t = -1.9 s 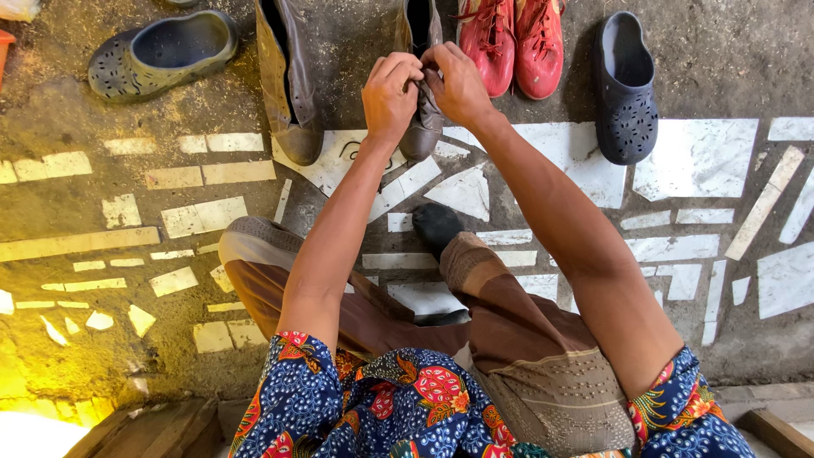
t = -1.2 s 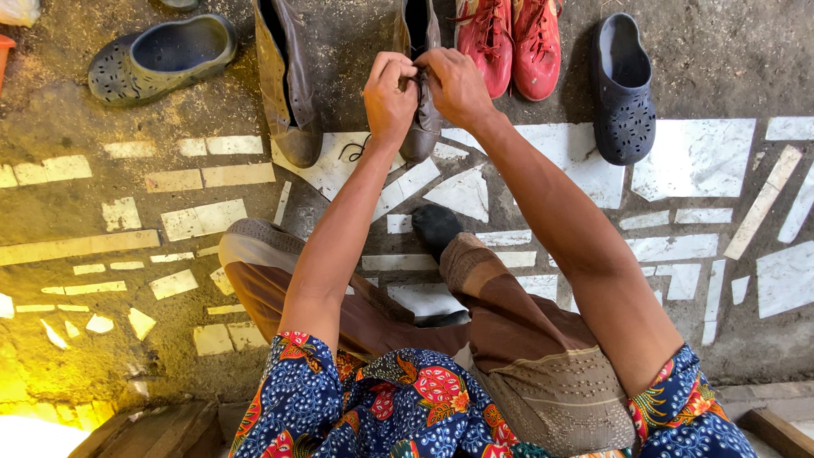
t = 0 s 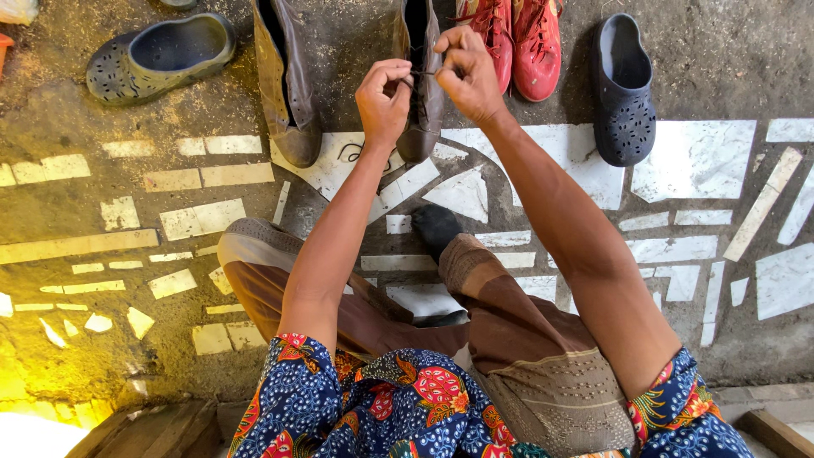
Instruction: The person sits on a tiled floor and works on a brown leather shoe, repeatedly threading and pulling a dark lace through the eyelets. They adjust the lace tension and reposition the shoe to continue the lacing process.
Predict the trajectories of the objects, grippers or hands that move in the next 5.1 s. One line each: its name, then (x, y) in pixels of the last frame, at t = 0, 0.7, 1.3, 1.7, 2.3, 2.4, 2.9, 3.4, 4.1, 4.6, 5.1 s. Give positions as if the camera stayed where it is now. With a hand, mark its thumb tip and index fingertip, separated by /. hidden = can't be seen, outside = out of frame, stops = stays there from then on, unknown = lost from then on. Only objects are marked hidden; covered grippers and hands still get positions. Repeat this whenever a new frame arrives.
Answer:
left hand: (406, 74)/(406, 72) (383, 70)/(394, 63) (397, 62)/(396, 66) (403, 56)/(405, 50) (415, 70)/(417, 60) (416, 70)/(416, 60) (427, 65)/(416, 63) (409, 62)/(410, 53) (415, 68)/(410, 61) (406, 67)/(399, 62) (409, 70)/(402, 70)
right hand: (443, 74)/(452, 81) (428, 69)/(455, 66) (430, 80)/(433, 71) (438, 74)/(427, 72) (427, 64)/(437, 54) (430, 60)/(438, 47) (435, 60)/(431, 52) (430, 58)/(438, 34) (419, 57)/(423, 46) (418, 76)/(416, 63) (421, 69)/(418, 59)

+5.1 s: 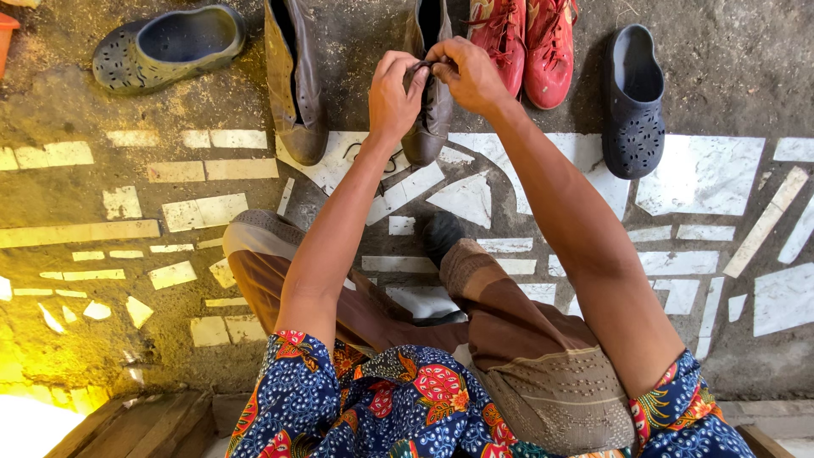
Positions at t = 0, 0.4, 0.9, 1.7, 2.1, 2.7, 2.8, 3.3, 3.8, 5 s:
brown leather boot: (427, 84) (428, 83) (431, 81) (408, 92) (412, 84) (416, 75) stops
brown leather boot: (296, 81) (296, 81) (296, 81) (296, 81) (296, 81) (296, 81) (303, 75) (314, 65) (385, 64) (382, 79)
dark shoelace: (388, 165) (388, 165) (388, 165) (388, 165) (388, 165) (357, 189) (355, 185) (365, 183) (386, 158) (324, 174)
left hand: (424, 69)/(417, 68) (405, 67)/(398, 68) (408, 66)/(399, 69) (421, 89)/(406, 56) (383, 90)/(372, 68) (358, 118)/(345, 97) (345, 122)/(333, 104) (348, 129)/(320, 95) (408, 141)/(386, 98) (374, 114)/(375, 108)
right hand: (435, 68)/(433, 59) (450, 57)/(449, 51) (453, 61)/(454, 54) (426, 44)/(437, 39) (423, 45)/(426, 10) (385, 169)/(382, 141) (389, 163)/(384, 144) (391, 141)/(396, 132) (408, 103)/(415, 95) (420, 45)/(420, 53)

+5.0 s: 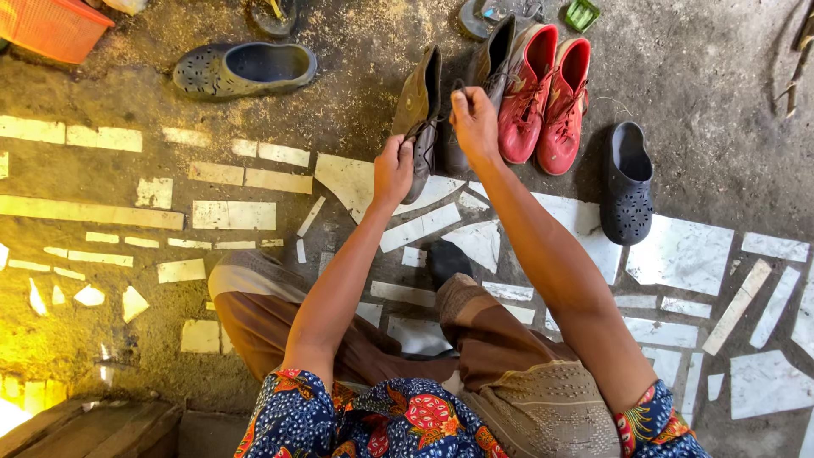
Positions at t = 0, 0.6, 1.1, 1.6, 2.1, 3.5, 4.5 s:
brown leather boot: (415, 121) (410, 110) (414, 112) (413, 110) (411, 108) (424, 104) (430, 110)
dark shoelace: (439, 122) (437, 145) (429, 127) (432, 143) (430, 143) (442, 126) (443, 136)
left hand: (408, 144)/(409, 140) (427, 138)/(432, 138) (416, 132)/(420, 126) (428, 127)/(429, 120) (425, 128)/(425, 126) (425, 137)/(424, 131) (426, 141)/(425, 135)
right hand: (456, 94)/(454, 101) (444, 124)/(447, 103) (452, 99)/(452, 104) (436, 126)/(430, 114) (435, 137)/(427, 115) (448, 123)/(443, 116) (444, 137)/(444, 131)

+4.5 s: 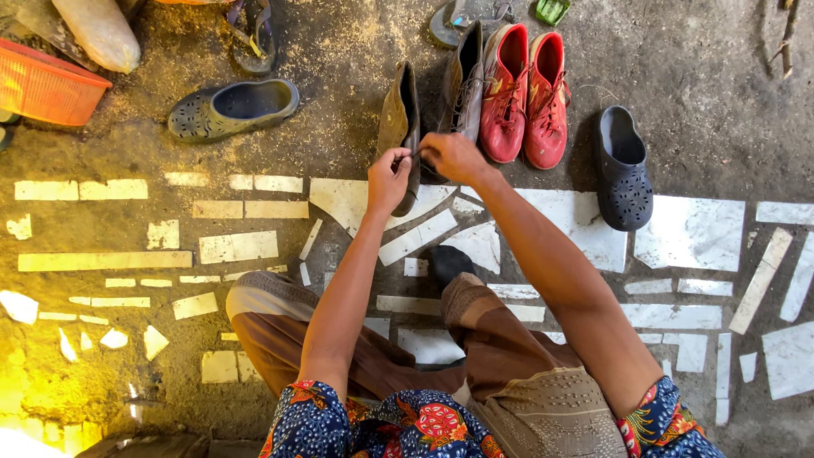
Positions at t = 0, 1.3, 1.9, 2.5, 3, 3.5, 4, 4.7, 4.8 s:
dark shoelace: (417, 155) (419, 159) (406, 168) (410, 177) (409, 178) (409, 177) (409, 176) (401, 176) (400, 176)
left hand: (408, 158)/(406, 152) (399, 165)/(399, 159) (408, 172)/(395, 170) (410, 186)/(398, 184) (409, 185)/(402, 180) (405, 184)/(404, 174) (401, 180)/(403, 171) (401, 182)/(395, 172) (399, 180)/(395, 175)
right hand: (425, 152)/(424, 146) (436, 155)/(431, 138) (417, 171)/(410, 165) (417, 173)/(411, 164) (418, 176)/(417, 169) (416, 175)/(418, 172) (414, 175)/(417, 173) (407, 181)/(393, 163) (406, 180)/(396, 165)

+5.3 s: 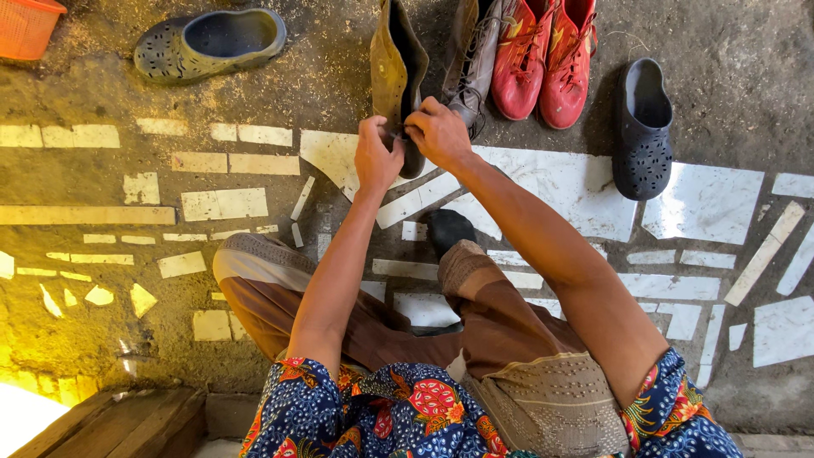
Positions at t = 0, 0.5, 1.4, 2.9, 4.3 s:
left hand: (398, 139)/(381, 122) (400, 130)/(386, 129) (385, 132)/(386, 129) (384, 132)/(387, 130) (375, 134)/(373, 135)
right hand: (409, 130)/(409, 123) (402, 124)/(403, 115) (400, 134)/(399, 132) (400, 134)/(400, 130) (398, 141)/(387, 119)

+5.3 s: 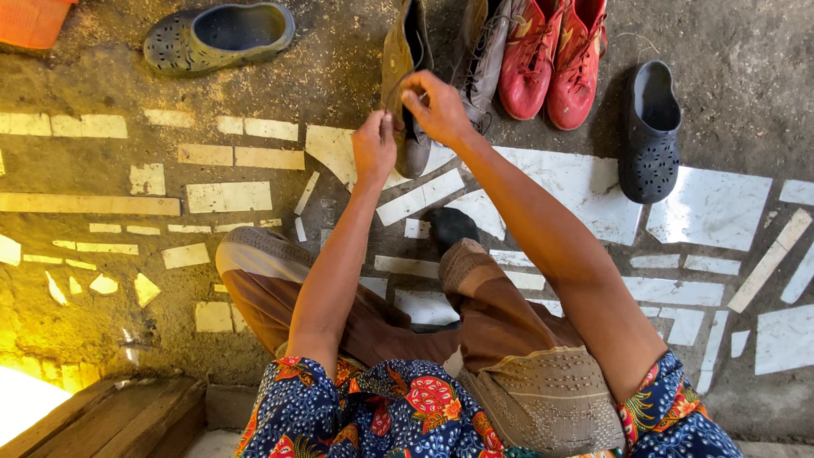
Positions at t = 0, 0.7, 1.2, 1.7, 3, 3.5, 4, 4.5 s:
dark shoelace: (396, 117) (384, 115) (388, 107) (375, 96) (416, 137) (411, 137) (411, 137) (419, 137)
left hand: (390, 116)/(394, 121) (363, 110)/(372, 91) (400, 129)/(399, 126) (376, 115)/(382, 124) (405, 145)/(401, 140) (373, 129)/(383, 136) (366, 125)/(376, 133) (410, 109)/(406, 98)
right hand: (406, 95)/(406, 86) (401, 136)/(403, 130) (388, 99)/(396, 107) (421, 143)/(416, 131) (433, 114)/(426, 112) (429, 119)/(426, 116) (431, 121)/(427, 119) (406, 83)/(414, 93)

